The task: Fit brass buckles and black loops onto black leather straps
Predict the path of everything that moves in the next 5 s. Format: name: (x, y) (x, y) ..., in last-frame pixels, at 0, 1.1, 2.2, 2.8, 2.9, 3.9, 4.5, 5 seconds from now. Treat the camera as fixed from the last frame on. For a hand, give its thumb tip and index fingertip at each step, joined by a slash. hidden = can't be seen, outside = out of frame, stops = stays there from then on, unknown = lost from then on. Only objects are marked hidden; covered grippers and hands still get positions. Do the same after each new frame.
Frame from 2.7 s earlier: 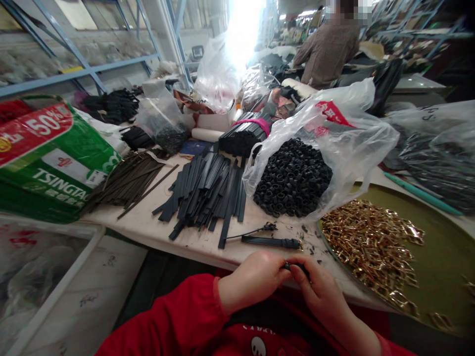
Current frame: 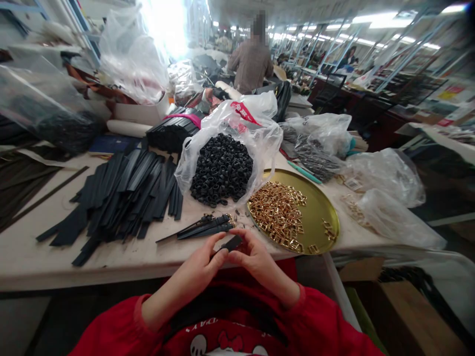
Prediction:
black leather strap: (230, 244) (220, 230) (220, 244) (225, 255) (226, 255) (226, 252) (227, 249) (222, 242)
brass buckle: hidden (232, 238) (227, 249) (229, 248) (229, 249) (221, 254) (220, 252) (218, 241)
left hand: (225, 249)/(229, 237) (227, 239)/(227, 242) (223, 253)/(226, 255) (223, 262)/(225, 273) (223, 263)/(225, 272) (224, 260)/(220, 271) (228, 259)/(221, 270) (222, 243)/(217, 245)
right hand: (232, 247)/(233, 234) (231, 249)/(229, 228) (225, 256)/(224, 245) (230, 253)/(233, 252) (229, 254)/(233, 253) (226, 252)/(230, 256) (225, 251)/(230, 255) (225, 237)/(222, 247)

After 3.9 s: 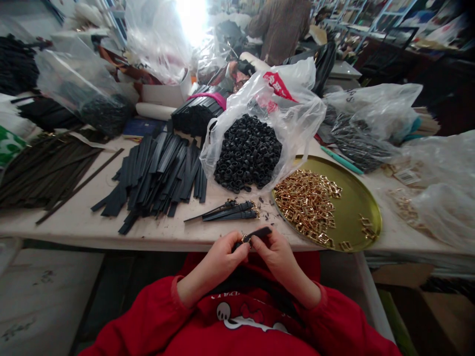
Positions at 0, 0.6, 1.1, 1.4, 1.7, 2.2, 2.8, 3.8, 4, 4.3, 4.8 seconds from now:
black leather strap: (251, 237) (249, 235) (237, 222) (220, 205) (211, 199) (235, 236) (243, 236) (254, 259) (260, 263) (253, 257) (248, 249)
brass buckle: (246, 238) (246, 237) (243, 226) (235, 212) (236, 215) (238, 221) (242, 230) hidden hidden hidden hidden
small black loop: hidden hidden hidden (246, 188) (246, 195) (250, 222) (246, 230) (249, 248) (253, 251) (249, 251) hidden
left hand: (248, 244)/(244, 254) (254, 244)/(246, 254) (248, 229)/(242, 230) (236, 215)/(237, 214) (233, 206)/(232, 212) (245, 227)/(243, 234) (244, 234)/(245, 223) (253, 258)/(258, 245) (256, 260)/(259, 245) (250, 253)/(250, 243) (246, 251)/(247, 266)
right hand: (251, 237)/(254, 241) (251, 237)/(255, 240) (251, 223)/(247, 232) (249, 191)/(246, 191) (246, 195)/(248, 199) (253, 223)/(252, 219) (256, 228)/(254, 232) (254, 240)/(253, 239) (257, 241)/(256, 241) (254, 250)/(252, 249) (248, 250)/(243, 246)

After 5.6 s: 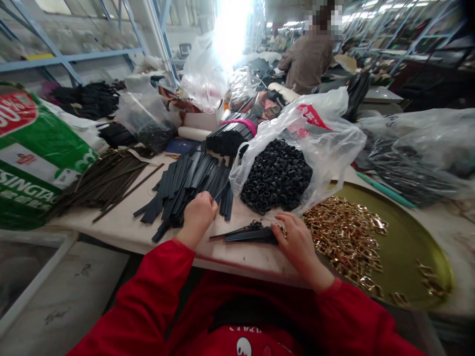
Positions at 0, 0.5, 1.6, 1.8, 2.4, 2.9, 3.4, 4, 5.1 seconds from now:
black leather strap: (252, 235) (262, 242) stops
black leather strap: (220, 193) (234, 246) (285, 260) (277, 244) (287, 237) (278, 243) (277, 258) (280, 259) (253, 238)
brass buckle: hidden hidden hidden (309, 231) (299, 244) (293, 254) (291, 250) (281, 264) hidden
small black loop: hidden (274, 202) (278, 261) hidden hidden hidden hidden hidden hidden
left hand: (212, 201)/(209, 201) (251, 220)/(253, 226) (281, 263)/(282, 246) (278, 252)/(280, 257) (292, 245)/(290, 246) (281, 252)/(281, 256) (276, 259)/(276, 268) (283, 267)/(279, 274) (262, 238)/(259, 243)
right hand: (276, 225)/(276, 218) (275, 205)/(274, 206) (281, 261)/(284, 234) (305, 239)/(304, 236) (300, 242)/(294, 243) (287, 266)/(282, 235) (295, 254)/(291, 243) (287, 255)/(284, 265) (272, 218)/(271, 220)

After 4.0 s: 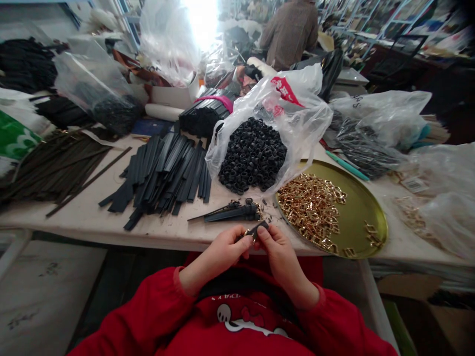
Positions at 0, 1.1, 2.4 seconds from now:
black leather strap: (252, 232) (228, 216) (238, 222)
small black loop: hidden (244, 198) (244, 219)
left hand: (254, 238)/(252, 245) (236, 216)/(234, 221) (246, 223)/(245, 232)
right hand: (258, 228)/(256, 237) (247, 198)/(247, 200) (247, 216)/(245, 212)

